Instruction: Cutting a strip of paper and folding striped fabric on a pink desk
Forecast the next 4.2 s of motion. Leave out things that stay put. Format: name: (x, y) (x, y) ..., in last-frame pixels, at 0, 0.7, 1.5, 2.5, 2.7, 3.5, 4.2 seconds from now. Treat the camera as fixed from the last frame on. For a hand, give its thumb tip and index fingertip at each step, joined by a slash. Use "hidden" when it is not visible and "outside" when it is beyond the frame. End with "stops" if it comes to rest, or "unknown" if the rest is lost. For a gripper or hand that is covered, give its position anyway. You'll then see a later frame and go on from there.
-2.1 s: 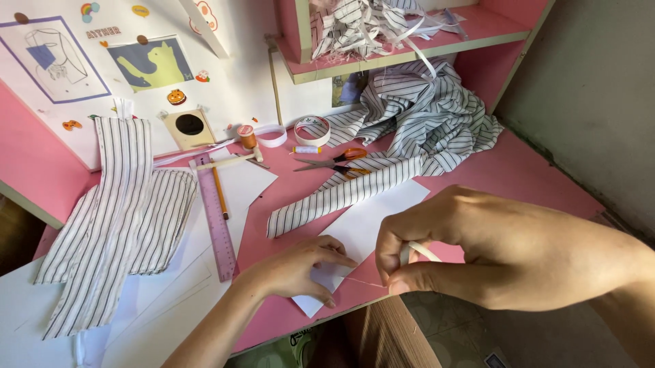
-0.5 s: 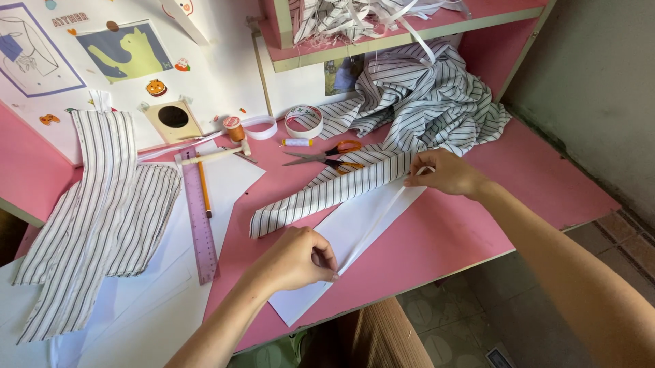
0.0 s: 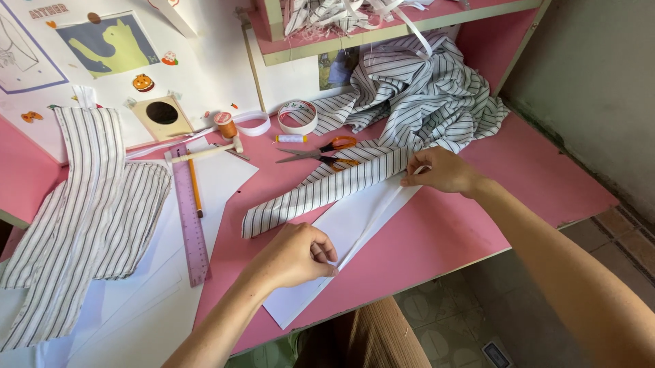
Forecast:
white rectangular paper strip: (346, 237) (348, 234) (342, 246) (335, 253) stops
narrow white tape strip: (377, 220) (384, 216) (389, 207) stops
left hand: (333, 275)/(331, 266) (340, 267)/(342, 253) (354, 252)/(360, 232) (361, 258)/(361, 236) (364, 249)/(362, 236) (367, 251)/(380, 212) (368, 256)/(381, 210)
right hand: (402, 182)/(410, 177) (410, 180)/(416, 177) (412, 178)/(418, 176) (412, 186)/(414, 185) (413, 187)/(414, 184) (416, 176)/(416, 174) (408, 181)/(409, 179)

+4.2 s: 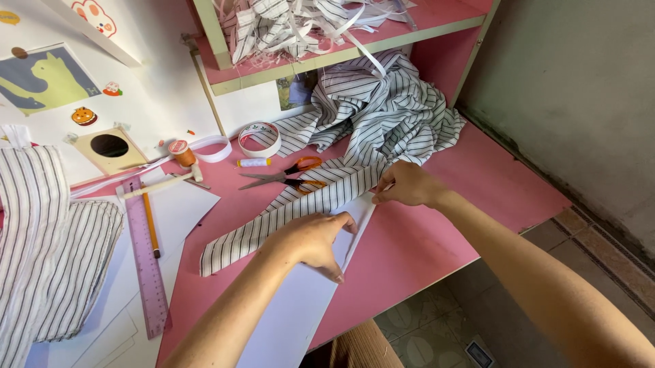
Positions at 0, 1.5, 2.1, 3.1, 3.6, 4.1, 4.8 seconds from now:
white rectangular paper strip: (305, 284) (307, 282) (304, 291) (309, 288) (310, 287) (309, 290) (307, 301)
narrow white tape strip: (360, 230) (362, 225) (365, 238) (373, 229) (379, 221) (378, 221) (378, 253)
left hand: (338, 286)/(349, 235) (339, 286)/(349, 232) (329, 306)/(343, 257) (351, 268)/(337, 264) (351, 284)/(336, 261) (350, 287)/(335, 260) (342, 288)/(327, 242)
right hand: (375, 201)/(376, 197) (374, 203)/(386, 195) (378, 210)/(390, 206) (388, 202)/(394, 199) (366, 296)/(348, 269) (384, 245)/(377, 208) (390, 245)/(392, 245)

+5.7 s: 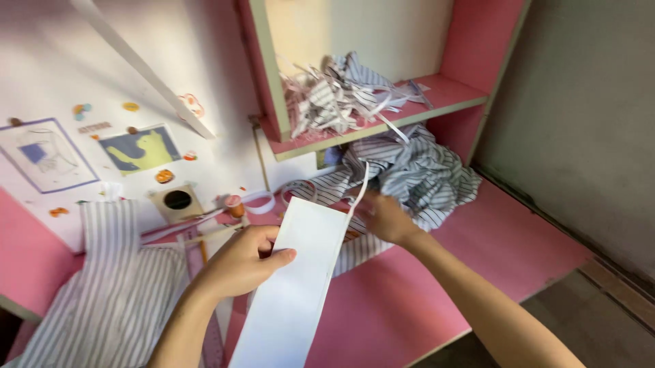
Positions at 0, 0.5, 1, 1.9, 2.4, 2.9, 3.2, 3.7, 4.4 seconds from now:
white rectangular paper strip: (292, 291) (240, 289) (285, 285) (315, 290) (307, 296) (305, 302) (306, 288) (364, 286) (351, 353)
narrow white tape strip: (358, 199) (337, 191) (381, 190) (392, 202) (396, 221) (392, 227) (404, 219) (465, 191) (339, 268)
orange-handled scissors: (351, 231) (324, 214) (384, 212) (397, 280) (387, 283) (382, 283) (412, 260) (462, 249) (368, 318)
left hand: (293, 254)/(298, 259) (259, 238)/(260, 244) (341, 277)/(358, 258) (358, 228)/(364, 229) (364, 243)/(367, 244) (360, 244)/(364, 245) (353, 210)/(354, 214) (280, 278)/(273, 279) (331, 267)/(332, 254)
right hand: (358, 210)/(348, 197) (340, 224)/(343, 209) (383, 230)/(376, 218) (381, 295)/(367, 274) (392, 313)/(364, 264) (390, 310)/(362, 269) (402, 280)/(405, 245) (442, 262)/(449, 244) (385, 325)/(365, 295)

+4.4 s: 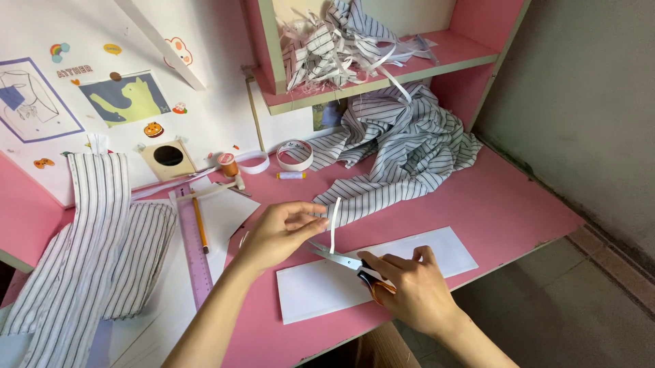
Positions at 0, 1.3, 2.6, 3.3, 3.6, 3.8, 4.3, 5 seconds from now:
narrow white tape strip: (335, 225) (387, 218) (415, 248) (413, 258) (416, 260) stops
orange-handled scissors: (362, 270) (467, 209) (487, 212) stops
left hand: (326, 223)/(327, 211) (370, 238)/(380, 202) (395, 243)/(402, 217) (422, 270)/(419, 280) (426, 275)/(422, 282) (427, 276)/(423, 284) (426, 275)/(423, 283) (427, 273)/(425, 276)
right hand: (377, 282)/(359, 252) (466, 221)/(463, 211) (427, 274)/(425, 278) (443, 282)/(439, 273) (439, 302)/(436, 286) (438, 303)/(436, 285) (435, 313)/(432, 293) (444, 315)/(434, 292)

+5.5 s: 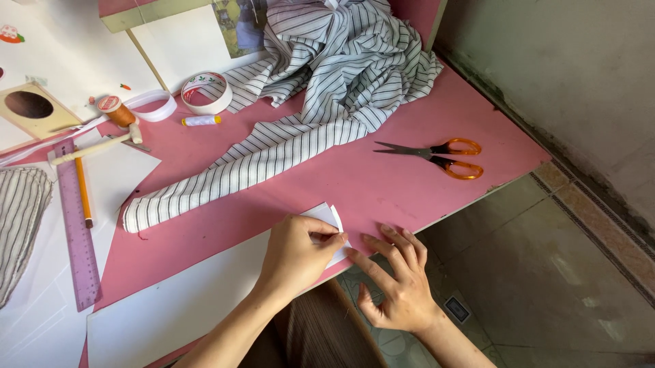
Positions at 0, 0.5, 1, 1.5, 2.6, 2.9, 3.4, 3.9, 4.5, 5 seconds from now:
white rectangular paper strip: (225, 289) (225, 289) (225, 289) (225, 289) (225, 289) (225, 289) (244, 256) (195, 301) stops
rectangular striped fabric piece: (251, 167) (251, 167) (251, 167) (251, 167) (251, 167) (251, 167) (259, 159) (217, 168) (195, 225) (168, 233)
left hand: (346, 236)/(346, 242) (346, 236)/(329, 254) (336, 214)/(335, 218) (334, 214)/(329, 213) (324, 221)/(315, 205) (317, 211)/(318, 202) (229, 164)/(207, 148) (168, 153)/(182, 127) (90, 196)/(128, 170) (27, 232)/(86, 197)
right hand: (362, 285)/(350, 252) (369, 284)/(352, 252) (367, 282)/(350, 250) (368, 281)/(350, 249) (364, 282)/(343, 254) (356, 247)/(358, 216) (339, 197)/(339, 200) (310, 163)/(310, 147) (288, 223)/(290, 190) (215, 172)/(218, 181)

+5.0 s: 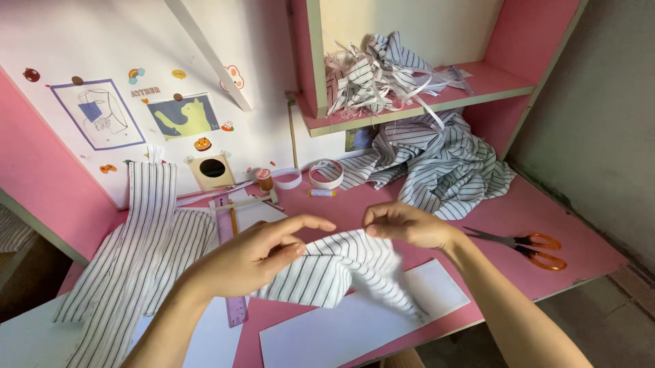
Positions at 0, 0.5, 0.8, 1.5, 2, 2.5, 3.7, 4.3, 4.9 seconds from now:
rectangular striped fabric piece: (338, 268) (354, 237) (331, 198) (349, 268) (351, 268) (347, 268) (365, 247) (363, 270) (363, 307)
left hand: (300, 248)/(332, 232) (291, 206)/(306, 188) (285, 185)/(289, 171) (275, 284)/(278, 279) (277, 223)/(277, 219) (258, 275)/(264, 264) (290, 279)/(291, 286) (246, 223)/(253, 223) (270, 294)/(277, 291)
right hand: (368, 231)/(366, 237) (394, 198)/(394, 191) (401, 162)/(399, 154) (435, 258)/(428, 251) (411, 216)/(419, 221) (370, 251)/(367, 230) (421, 286)/(412, 277) (448, 220)/(444, 218) (455, 276)/(445, 276)

